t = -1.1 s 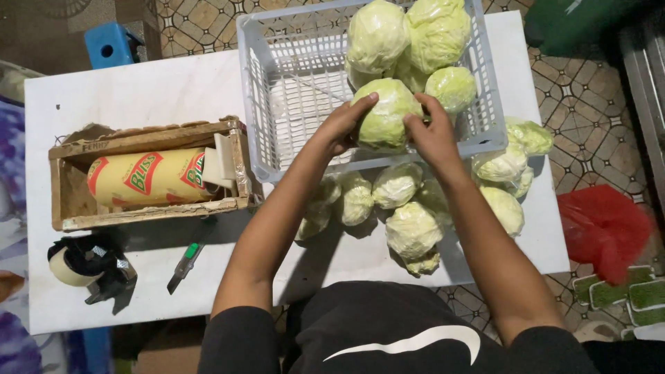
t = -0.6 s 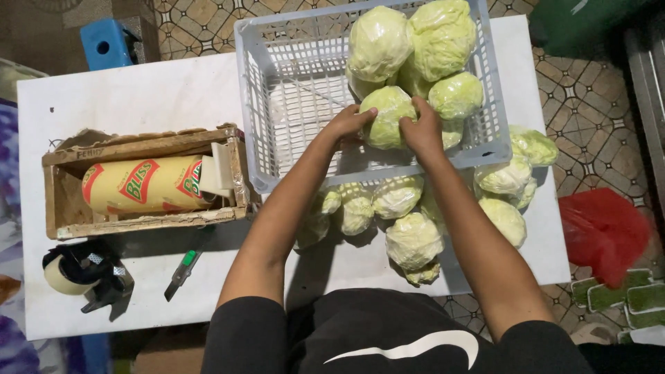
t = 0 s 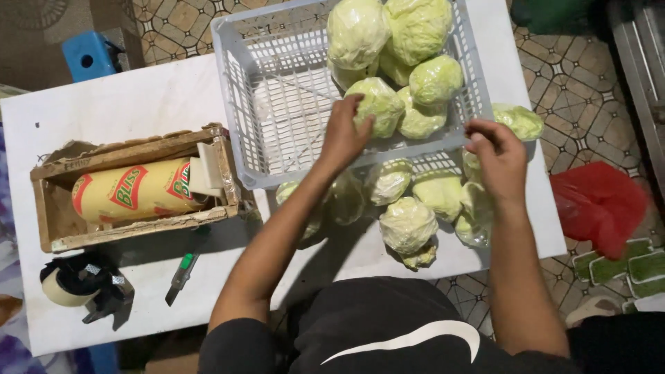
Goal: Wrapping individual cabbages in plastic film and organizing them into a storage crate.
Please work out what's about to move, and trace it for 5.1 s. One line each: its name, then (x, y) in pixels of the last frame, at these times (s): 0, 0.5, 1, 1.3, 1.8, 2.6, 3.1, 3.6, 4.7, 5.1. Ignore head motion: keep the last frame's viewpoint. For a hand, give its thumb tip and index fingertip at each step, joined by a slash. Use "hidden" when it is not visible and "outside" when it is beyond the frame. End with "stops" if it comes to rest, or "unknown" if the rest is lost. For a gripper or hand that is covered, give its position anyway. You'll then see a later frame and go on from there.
pale green wrapped cabbage: (439, 193) (452, 196) (468, 201) (463, 135) (414, 79) (405, 80) stops
whitish wrapped cabbage: (477, 201) (486, 201) (514, 208) (505, 188) (474, 165) (372, 112) (405, 20) (409, 24) stops
pale wrinkled wrapped cabbage: (407, 225) (407, 225) (407, 225) (407, 225) (407, 225) (407, 225) (407, 225) (407, 225) (381, 213) (315, 73)
left hand: (375, 123)/(364, 101) (453, 220)/(453, 174) (476, 238)/(471, 167) (481, 175)/(456, 93) (424, 111)/(417, 50) (379, 108)/(352, 89) (394, 43)/(375, 16) (401, 186)/(401, 168) (378, 246)/(348, 181) (302, 74)/(299, 81)
right hand: (473, 140)/(469, 124) (464, 219)/(504, 184) (516, 209)/(519, 188) (527, 195)/(499, 165) (487, 178)/(490, 148) (371, 151)/(397, 95) (396, 53)/(430, 7) (430, 164)/(439, 143) (379, 246)/(402, 200) (329, 132)/(340, 87)

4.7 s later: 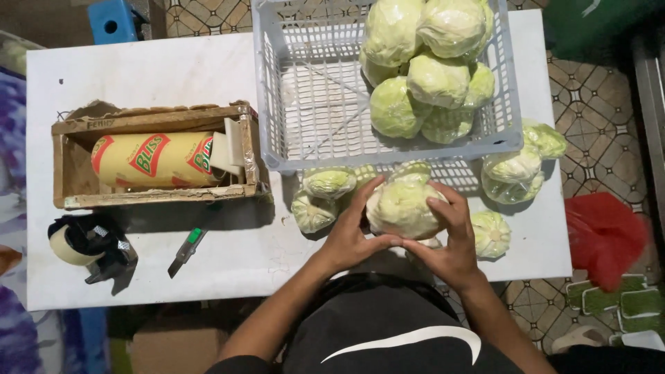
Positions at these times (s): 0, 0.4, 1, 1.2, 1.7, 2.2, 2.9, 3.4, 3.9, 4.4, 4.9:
pale wrinkled wrapped cabbage: (405, 208) (353, 61) (332, 56) (339, 55) stops
light green wrapped cabbage: (412, 175) (412, 175) (412, 175) (412, 175) (412, 175) (418, 183) (397, 170) (351, 97) (348, 103) (343, 109) (343, 109)
small oval wrapped cabbage: (329, 182) (329, 182) (329, 182) (329, 182) (329, 182) (329, 182) (329, 182) (329, 182) (329, 182) (329, 182) (331, 202)
left hand: (400, 239)/(376, 171) (342, 59)/(335, 67) (318, 51)/(314, 69) (326, 51)/(317, 66) (393, 156)/(389, 143) (419, 205)/(420, 168) (385, 187)/(360, 144) (351, 96)/(330, 78) (346, 109)/(335, 84) (318, 193)/(316, 192) (327, 191)/(315, 180)
right hand: (399, 240)/(431, 196) (361, 121)/(380, 77) (362, 124)/(359, 105) (394, 139)/(391, 123) (427, 183)/(444, 170) (445, 175)/(438, 174) (441, 160)/(430, 143) (348, 107)/(378, 93) (350, 112)/(371, 95) (373, 176)/(370, 178) (358, 184)/(356, 178)

